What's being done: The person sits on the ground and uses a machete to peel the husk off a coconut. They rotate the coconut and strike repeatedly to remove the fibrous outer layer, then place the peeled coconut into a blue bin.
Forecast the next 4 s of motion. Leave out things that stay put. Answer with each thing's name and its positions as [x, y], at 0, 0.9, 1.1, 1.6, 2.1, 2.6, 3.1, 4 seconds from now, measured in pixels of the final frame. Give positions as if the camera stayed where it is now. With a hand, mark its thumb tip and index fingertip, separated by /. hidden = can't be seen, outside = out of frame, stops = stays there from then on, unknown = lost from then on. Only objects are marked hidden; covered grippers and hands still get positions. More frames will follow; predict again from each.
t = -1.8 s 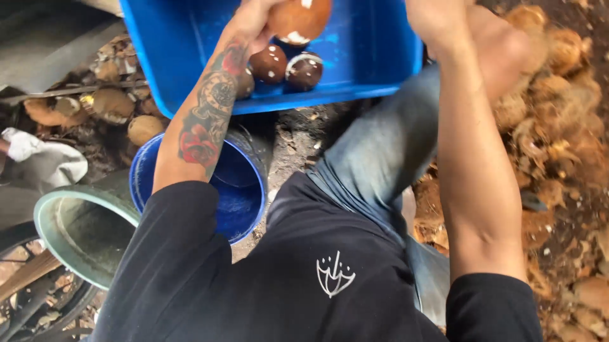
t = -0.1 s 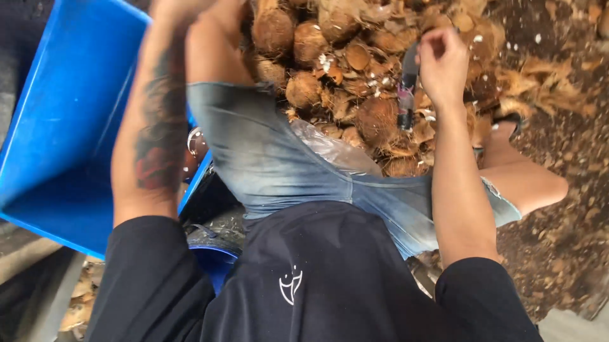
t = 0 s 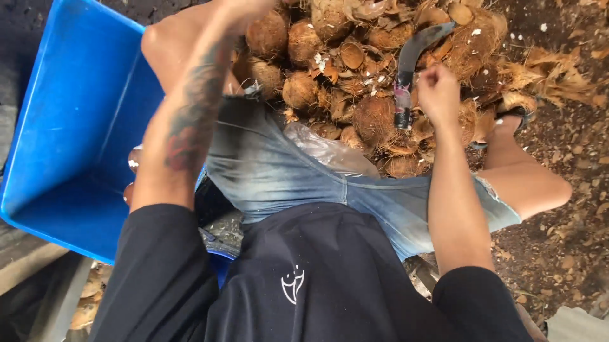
curved machete: [409, 65] [457, 54] [450, 58] [559, 223] [459, 69] [432, 59] stops
brown coconut with fibrous husk: [267, 33] [276, 32] [309, 11] [353, 82] [346, 70] [355, 85] [378, 98] [426, 68]
tuft of coconut husk: hidden hidden hidden [406, 71] [407, 55] [428, 73] [503, 57] outside
right hand: [421, 79]/[416, 78] [420, 99]/[429, 90] [406, 101]/[409, 94] [424, 138]/[424, 142] [406, 99]/[406, 102] [402, 89]/[397, 86] [390, 65]/[386, 68] [529, 16]/[501, 67]

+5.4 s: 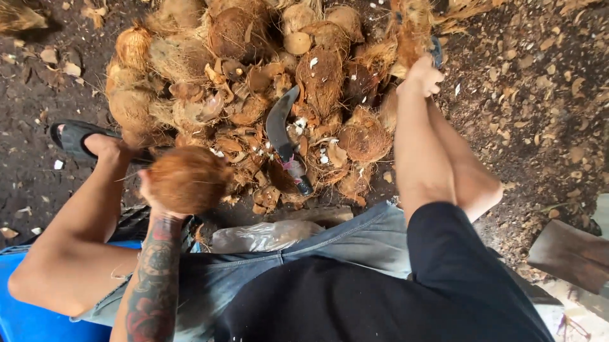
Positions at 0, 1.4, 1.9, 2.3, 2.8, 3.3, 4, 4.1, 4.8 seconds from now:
curved machete: [281, 136] [235, 219] [224, 232] outside [218, 225] outside [175, 339] outside [308, 324]
brown coconut with fibrous husk: [187, 180] [196, 177] [206, 169] [208, 177] [194, 168] [198, 175] [193, 167] [197, 168] [211, 167]
tuft of coconut husk: [413, 33] [374, 100] stops
left hand: [168, 164]/[201, 152] [162, 174]/[189, 152] [173, 164]/[201, 147] [175, 168]/[199, 152] [160, 167]/[185, 147] [161, 171]/[192, 150] [149, 163]/[185, 138] [146, 163]/[185, 140] [175, 161]/[198, 145]
right hand: [425, 62]/[423, 60] [265, 237]/[269, 241] [259, 245]/[263, 249] [240, 300]/[247, 303] [252, 248]/[252, 247] outside outside outside [255, 275]/[259, 272]

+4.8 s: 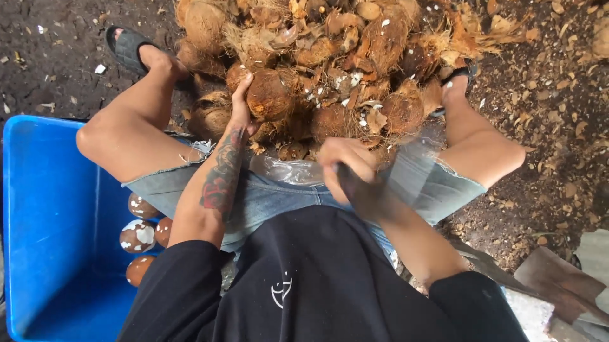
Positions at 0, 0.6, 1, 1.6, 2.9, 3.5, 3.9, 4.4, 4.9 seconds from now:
curved machete: [385, 190] [476, 181] [335, 117] [335, 116] [442, 168] [288, 129] [317, 139] [301, 128] [304, 123]
left hand: [246, 73]/[261, 74] [241, 74]/[260, 77] [233, 70]/[256, 65] [243, 73]/[258, 73] [254, 81]/[268, 81] [242, 72]/[260, 64] [251, 69]/[278, 71] [248, 70]/[266, 70] [239, 71]/[264, 72]
right hand: [319, 168]/[321, 168] [332, 176]/[339, 175] [329, 158]/[330, 159] [327, 158]/[329, 160] [329, 156]/[337, 166] [292, 174]/[294, 172] [309, 190]/[315, 202] [316, 168]/[319, 169] [313, 189]/[317, 179]

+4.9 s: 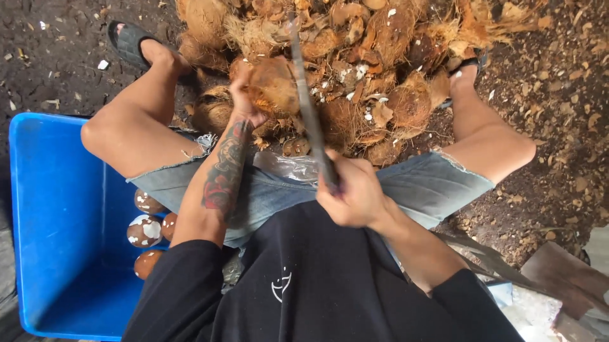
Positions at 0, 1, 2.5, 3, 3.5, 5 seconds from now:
curved machete: [308, 114] [320, 130] outside outside [173, 172] [315, 109]
brown coconut with fibrous husk: [273, 87] [263, 80] hidden outside outside [265, 80]
right hand: [318, 182]/[322, 172] [331, 175]/[331, 177] outside outside [218, 231]/[222, 219] [329, 146]/[330, 146]

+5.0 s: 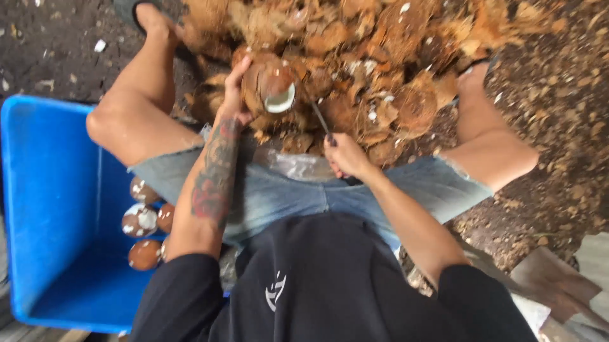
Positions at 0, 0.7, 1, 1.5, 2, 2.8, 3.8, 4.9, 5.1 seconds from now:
curved machete: [318, 116] [332, 91] [321, 125] [309, 119] [313, 119] [339, 97] [325, 123] [317, 117] [316, 118]
brown coconut with fibrous husk: [268, 84] [262, 83] [265, 88] [272, 95] [274, 95] [273, 93] [276, 91] [279, 86] [280, 82]
left hand: [248, 57]/[273, 58] [236, 59]/[264, 55] [245, 61]/[268, 61] [265, 68]/[275, 70] [258, 65]/[280, 66] [256, 70]/[274, 63] [257, 71]/[273, 66] [278, 74]/[271, 57] [270, 81]/[272, 53]
right hand: [329, 154]/[331, 154] [327, 153]/[334, 154] [328, 154]/[326, 158] [324, 153]/[324, 157] [322, 154]/[324, 154] [334, 149]/[336, 149] [328, 155]/[330, 157] [319, 145]/[325, 165] [323, 161]/[327, 161]

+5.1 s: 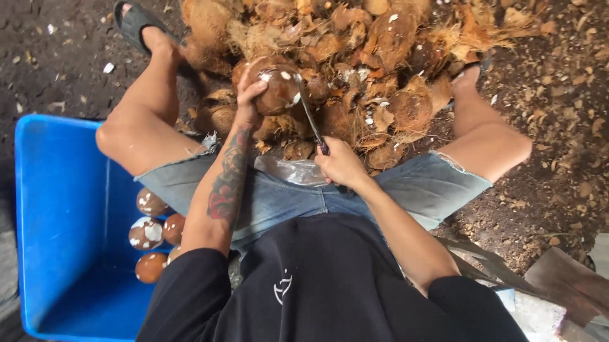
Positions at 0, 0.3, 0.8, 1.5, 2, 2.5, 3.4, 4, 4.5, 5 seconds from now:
curved machete: [310, 119] [401, 110] [299, 118] [307, 122] [309, 119] [384, 201] [311, 106] [356, 100] [328, 91] [314, 119]
brown coconut with fibrous husk: [275, 86] [273, 96] [263, 90] [266, 93] [269, 89] [269, 99] [266, 96] [273, 101] [260, 84] [275, 103]
left hand: [265, 85]/[267, 59] [253, 73]/[274, 67] [239, 64]/[266, 67] [245, 70]/[262, 71] [242, 63]/[268, 66] [251, 77]/[267, 81] [246, 68]/[268, 72] [258, 74]/[276, 80] [223, 59]/[258, 55] [260, 82]/[276, 72]
right hand: [319, 160]/[323, 160] [334, 160]/[344, 161] [307, 153]/[306, 141] [318, 156]/[321, 157] [315, 153]/[321, 160] [329, 166]/[328, 170] [321, 153]/[324, 150] [327, 152]/[332, 152] [328, 144]/[327, 139] [323, 158]/[326, 160]

